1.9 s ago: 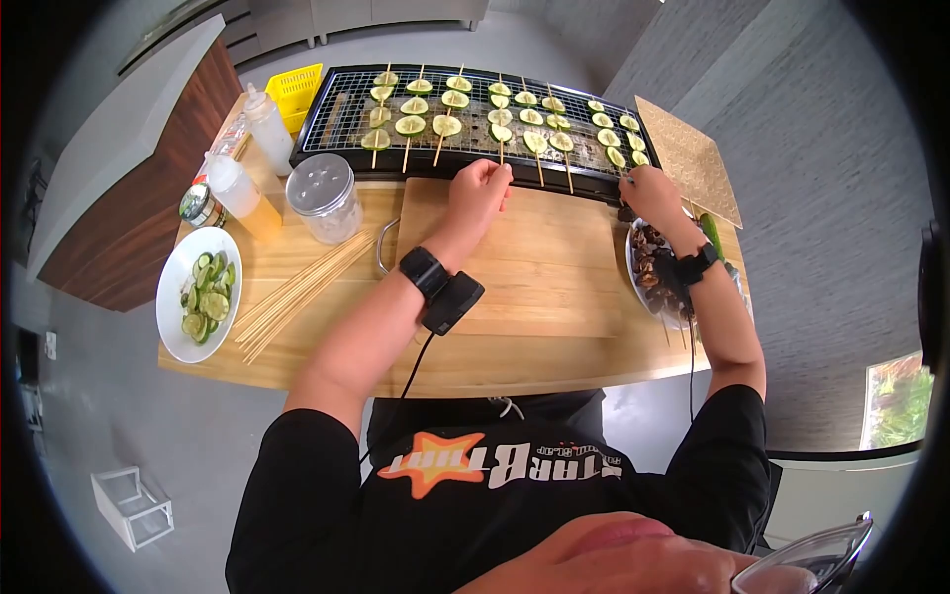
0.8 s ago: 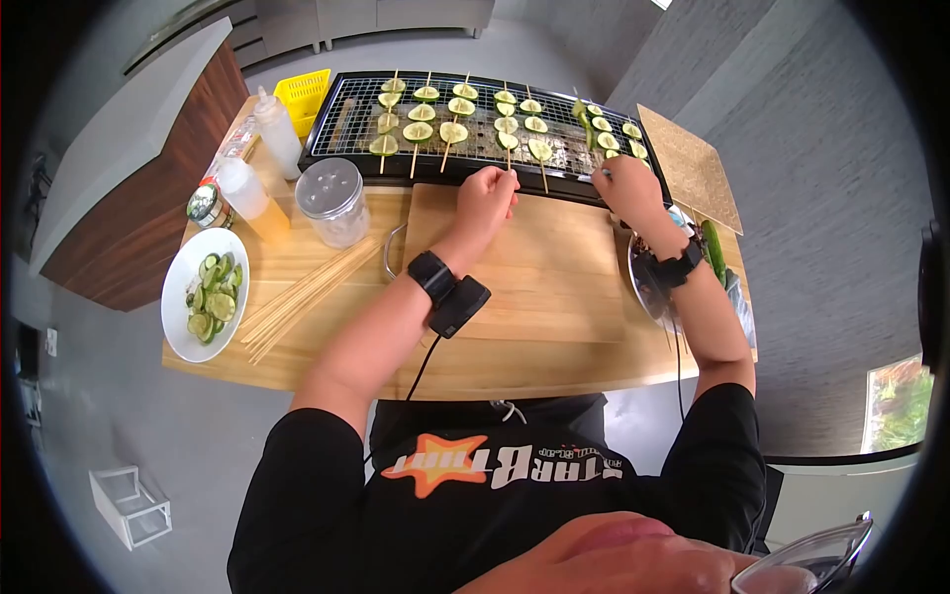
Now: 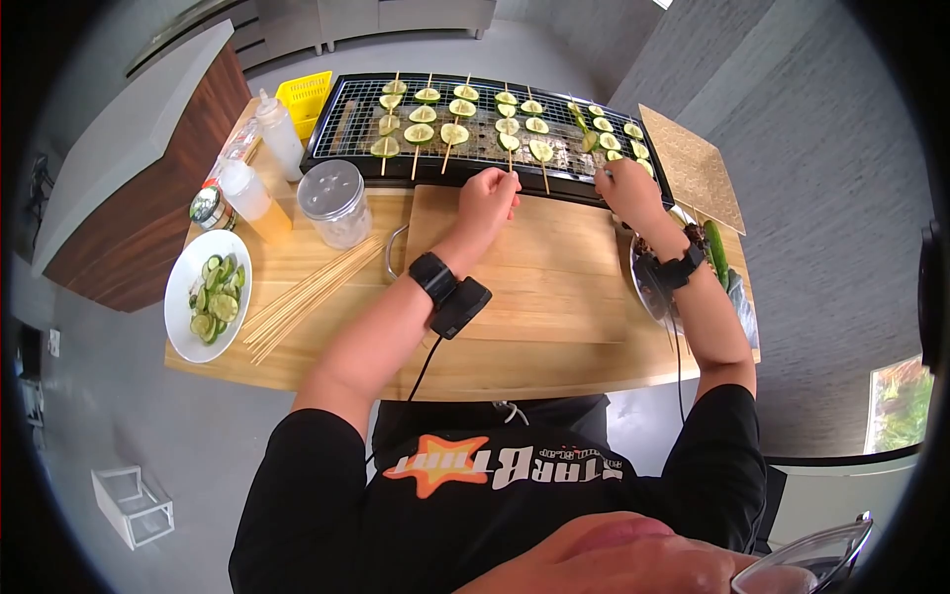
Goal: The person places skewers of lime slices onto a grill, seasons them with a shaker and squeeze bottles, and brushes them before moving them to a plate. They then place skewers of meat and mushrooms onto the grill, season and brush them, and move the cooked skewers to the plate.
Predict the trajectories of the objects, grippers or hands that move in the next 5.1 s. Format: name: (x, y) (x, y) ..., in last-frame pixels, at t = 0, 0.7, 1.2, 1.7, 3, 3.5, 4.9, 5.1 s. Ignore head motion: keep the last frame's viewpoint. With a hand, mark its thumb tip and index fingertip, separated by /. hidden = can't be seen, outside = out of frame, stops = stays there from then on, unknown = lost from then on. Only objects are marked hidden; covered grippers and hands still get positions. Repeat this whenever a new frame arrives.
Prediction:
lime slice skewer: (640, 150) (640, 150) (640, 150) (640, 150) (640, 150) (640, 150) (719, 185) (723, 192)
blue basting brush: hidden (622, 173) (630, 170) (639, 168) (614, 166) (588, 284) stops
right hand: (598, 176)/(608, 185) (608, 176)/(616, 181) (611, 189)/(622, 188) (632, 116)/(639, 109) (637, 186)/(633, 175) (607, 299)/(609, 279) (715, 189)/(715, 192) (649, 184)/(656, 186)

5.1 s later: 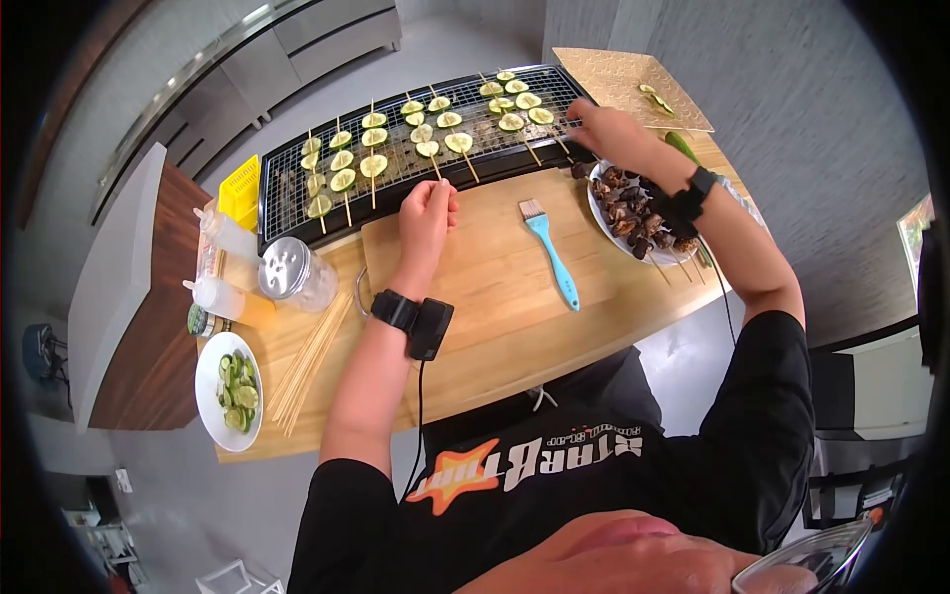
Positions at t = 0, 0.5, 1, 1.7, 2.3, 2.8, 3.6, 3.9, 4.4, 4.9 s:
lime slice skewer: (420, 128) (420, 128) (420, 128) (420, 128) (420, 128) (420, 128) (417, 132) (416, 132) (546, 44) (649, 102)
lime slice skewer: (448, 122) (448, 122) (448, 122) (448, 122) (448, 122) (448, 122) (426, 125) (428, 128) (562, 34) (667, 95)
lime slice skewer: (502, 105) (502, 105) (502, 105) (498, 106) (649, 99) (621, 106) (621, 106) (621, 106) hidden hidden
lime slice skewer: (522, 95) (572, 57) (658, 99) (644, 101) hidden hidden hidden hidden hidden hidden
right hand: (575, 126)/(585, 124) (628, 93)/(638, 96) (698, 113)/(703, 117) (543, 140)/(556, 142) (684, 122)/(689, 125) (558, 125)/(570, 123) (442, 169)/(462, 189) (446, 179)/(469, 197) (612, 92)/(613, 110) (695, 115)/(697, 127)

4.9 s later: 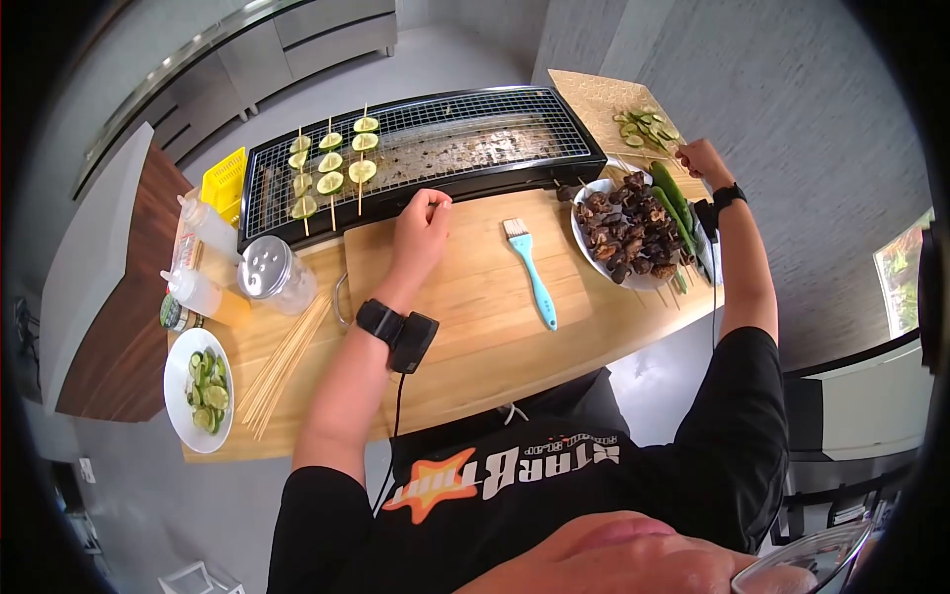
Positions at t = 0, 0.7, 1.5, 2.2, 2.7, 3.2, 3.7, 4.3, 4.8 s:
lime slice skewer: (301, 177) (301, 177) (301, 177) (330, 171) (330, 168) (325, 168) (351, 157) (351, 158) (359, 167)
lime slice skewer: (331, 162) (331, 162) (331, 162) (337, 161) (337, 158) (337, 159) (360, 149) (360, 150) (371, 157)
lime slice skewer: (364, 147) (364, 147) (364, 147) (364, 147) (364, 147) (364, 147) (369, 145) (371, 146) (385, 153)
left hand: (448, 203)/(448, 206) (450, 204)/(450, 209) (295, 225)/(314, 229) (329, 218)/(339, 234) (331, 216)/(346, 225) (338, 211)/(349, 221) (351, 201)/(349, 215) (360, 203)/(372, 216) (379, 214)/(399, 219)
right hand: (678, 145)/(679, 157) (657, 282)/(641, 280) (580, 329)/(576, 328) stops

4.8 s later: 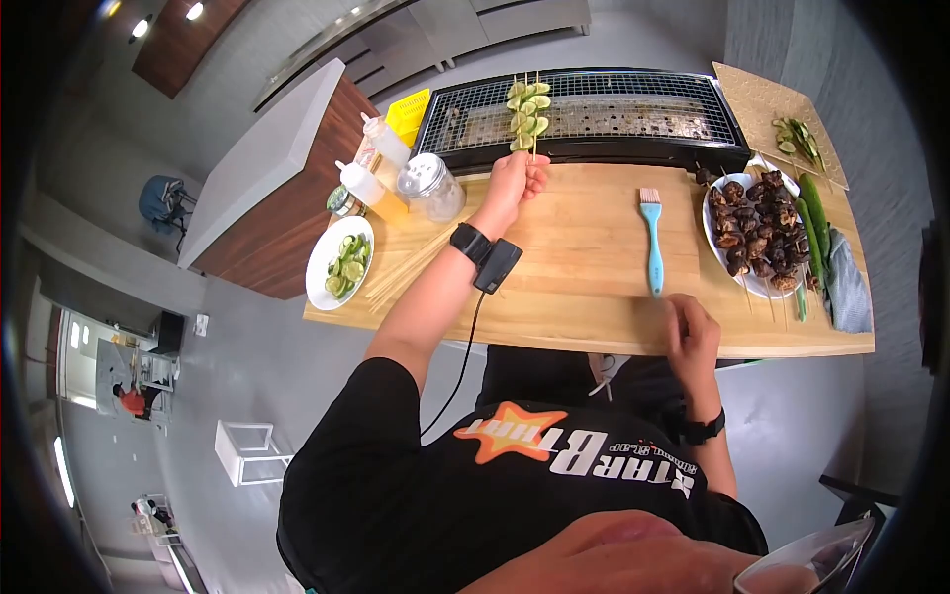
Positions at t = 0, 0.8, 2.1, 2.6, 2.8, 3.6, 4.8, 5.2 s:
lime slice skewer: (518, 116) (514, 117) (657, 67) (781, 127) (777, 131) hidden hidden hidden
lime slice skewer: (528, 108) (524, 111) (664, 48) (792, 122) (790, 128) hidden hidden hidden
lime slice skewer: (540, 107) (537, 106) (585, 112) (585, 112) (585, 112) (600, 101) (781, 129) hidden
meat and mushroom skewer: hidden hidden hidden hidden hidden hidden (790, 226) (772, 166)
left hand: (527, 155)/(546, 164) (523, 152)/(546, 166) (498, 149)/(511, 163) (501, 149)/(514, 165) (504, 148)/(517, 165) (506, 148)/(517, 166) (516, 149)/(526, 167) (519, 149)/(529, 167)

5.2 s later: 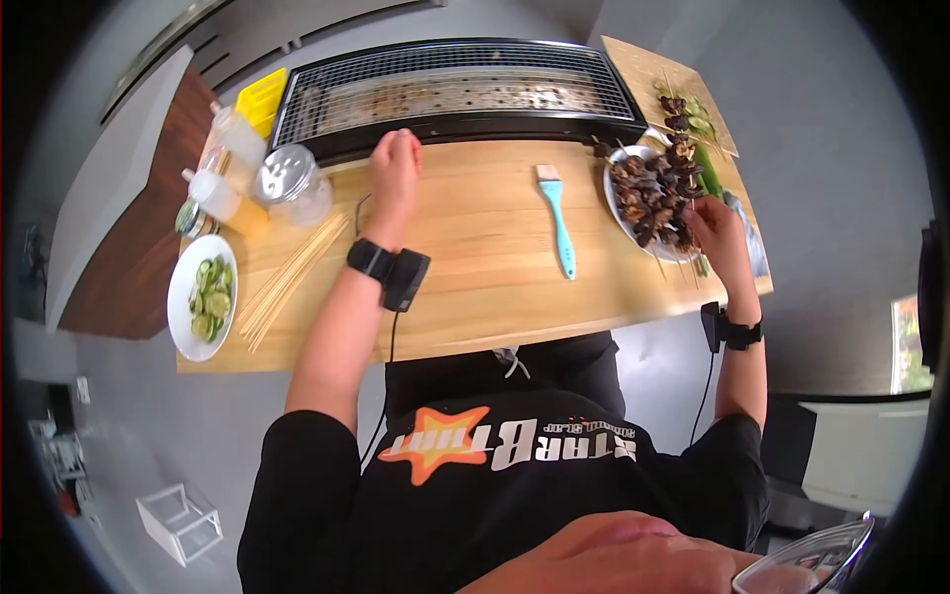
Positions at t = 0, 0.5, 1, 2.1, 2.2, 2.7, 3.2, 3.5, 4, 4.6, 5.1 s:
meat and mushroom skewer: (681, 144) (468, 77) (443, 73) stops
meat and mushroom skewer: hidden hidden hidden (693, 191) (698, 190) (550, 170) (514, 158) (522, 164) (531, 164) (505, 61) (487, 77)
left hand: (405, 130)/(416, 151) (407, 132)/(418, 153) (406, 131)/(421, 157) (410, 131)/(417, 136) (400, 131)/(406, 133) (596, 284)/(601, 266) (559, 251)/(563, 237) (547, 231)/(551, 198) (550, 225)/(548, 200) (412, 124)/(439, 140) (401, 127)/(423, 142)
right hand: (689, 212)/(692, 218) (474, 120)/(484, 135) (466, 127)/(474, 141) (719, 260)/(717, 262) (726, 259)/(720, 264) (613, 283)/(597, 286) (564, 279)/(549, 281) (561, 284)/(549, 282) (550, 291)/(543, 289) (522, 128)/(518, 136) (490, 132)/(486, 139)

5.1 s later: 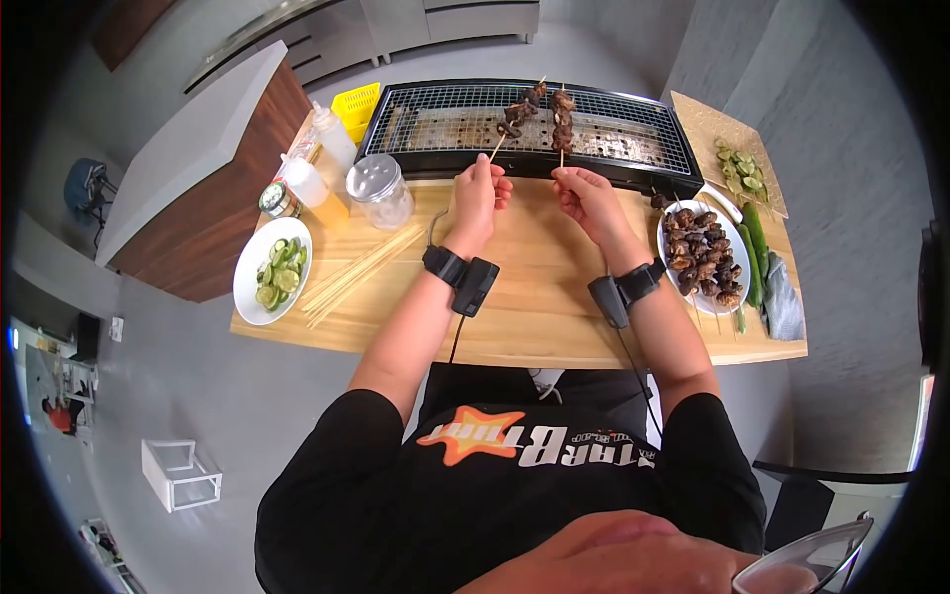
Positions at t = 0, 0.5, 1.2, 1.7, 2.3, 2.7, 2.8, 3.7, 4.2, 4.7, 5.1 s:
meat and mushroom skewer: (521, 111) (514, 110) (496, 113) stops
meat and mushroom skewer: (563, 122) (553, 118) (544, 119) stops
meat and mushroom skewer: hidden hidden hidden (680, 239) (679, 248) (636, 200) (608, 160) (581, 123) stops
meat and mushroom skewer: hidden hidden hidden hidden (692, 245) (692, 245) (692, 245) (692, 245) (692, 245) (694, 243) (633, 142)
left hand: (483, 156)/(500, 173) (496, 159)/(506, 163) (490, 161)/(506, 168) (529, 177)/(535, 187) (536, 185)/(541, 193) (540, 184)/(544, 195) stops
right hand: (560, 172)/(556, 177) (565, 169)/(557, 164) (554, 177)/(543, 166) (582, 185)/(584, 170) (699, 309)/(703, 304) (665, 272)/(667, 273) (639, 234)/(641, 236) (600, 172)/(596, 173) (706, 300)/(716, 291) (709, 306)/(710, 304) (647, 195)/(646, 203)

